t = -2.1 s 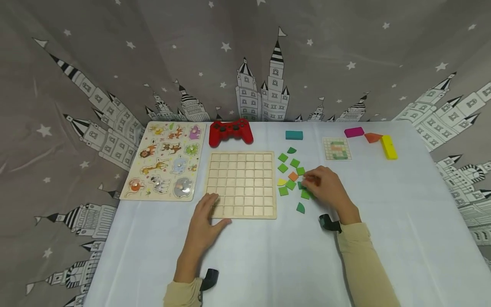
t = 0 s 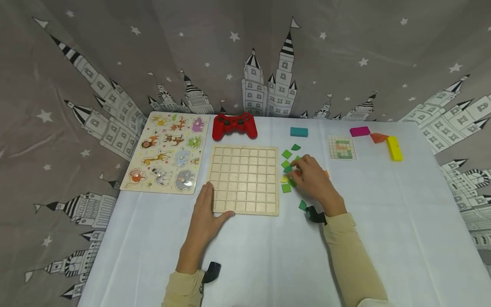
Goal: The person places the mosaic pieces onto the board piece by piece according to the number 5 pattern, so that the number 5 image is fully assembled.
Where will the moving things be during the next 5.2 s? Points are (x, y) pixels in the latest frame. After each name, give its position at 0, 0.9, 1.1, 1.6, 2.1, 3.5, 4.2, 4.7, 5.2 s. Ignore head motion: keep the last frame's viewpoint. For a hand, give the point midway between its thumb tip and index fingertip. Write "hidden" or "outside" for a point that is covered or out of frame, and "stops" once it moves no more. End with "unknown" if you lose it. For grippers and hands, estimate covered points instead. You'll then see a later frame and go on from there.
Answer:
dark green quarter-circle tile: (288, 170) (235, 159) stops
orange square tile: (327, 174) (327, 174) (327, 174) (327, 174) (327, 174) (325, 175) (317, 167) (253, 168) (235, 167)
right hand: (281, 171) (227, 159) (228, 159) (228, 159) (265, 158) (317, 175) (308, 168) (246, 167) (228, 166)

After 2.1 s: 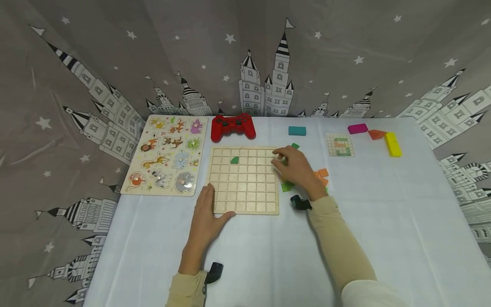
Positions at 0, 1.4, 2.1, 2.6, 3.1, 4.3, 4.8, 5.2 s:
orange square tile: (323, 172) (323, 174) (316, 166) (252, 168) (235, 168) stops
right hand: (263, 158) (316, 173) (307, 166) (245, 168) (227, 167) (227, 167) (244, 165) (311, 168)

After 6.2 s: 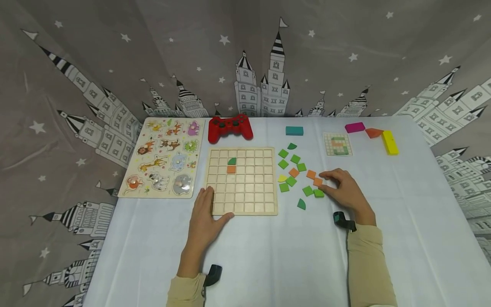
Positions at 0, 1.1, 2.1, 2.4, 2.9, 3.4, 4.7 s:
orange square tile: (318, 182) (318, 172) (230, 178) stops
right hand: (310, 181) (307, 173) (222, 177) (223, 177) (224, 178) (243, 179) (305, 172)

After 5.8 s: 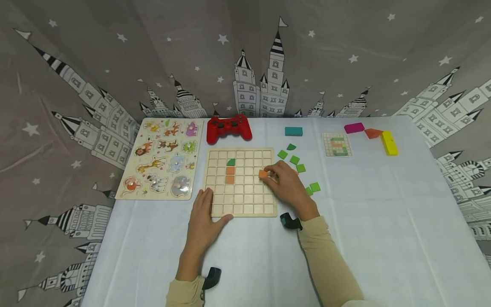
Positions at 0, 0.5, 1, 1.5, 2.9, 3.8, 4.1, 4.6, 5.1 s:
orange square tile: (263, 174) (242, 179) stops
orange square tile: (293, 174) (293, 174) (293, 174) (293, 174) (296, 175) (277, 174) (257, 176) (249, 180) (248, 179)
right hand: (254, 174) (233, 179) (231, 179) (231, 179) (289, 176) (270, 175) (251, 177) (243, 180) (242, 179)

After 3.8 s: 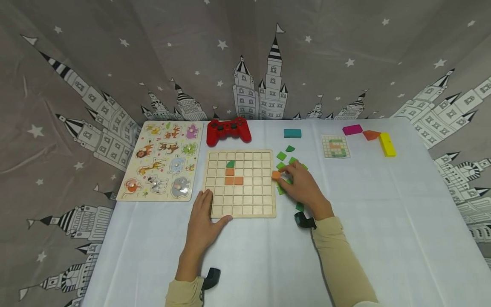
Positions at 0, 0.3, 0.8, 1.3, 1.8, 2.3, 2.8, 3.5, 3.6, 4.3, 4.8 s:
orange square tile: (276, 175) (256, 177) (248, 181) stops
right hand: (269, 176) (250, 178) (243, 181) (241, 180) (241, 180) (272, 175) (308, 187) (305, 189) (305, 188) (305, 187) (300, 181)

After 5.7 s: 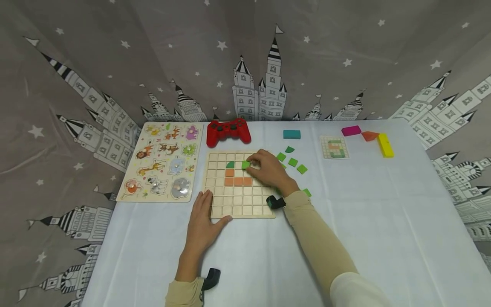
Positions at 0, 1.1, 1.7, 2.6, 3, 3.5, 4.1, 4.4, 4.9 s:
light green square tile: (302, 169) (302, 169) (302, 169) (305, 171) (305, 170) (302, 167) (268, 164) (251, 164) (248, 165)
right hand: (237, 165) (231, 165) (285, 170) (298, 171) (299, 171) (295, 168) (262, 164) (244, 164) (240, 164)

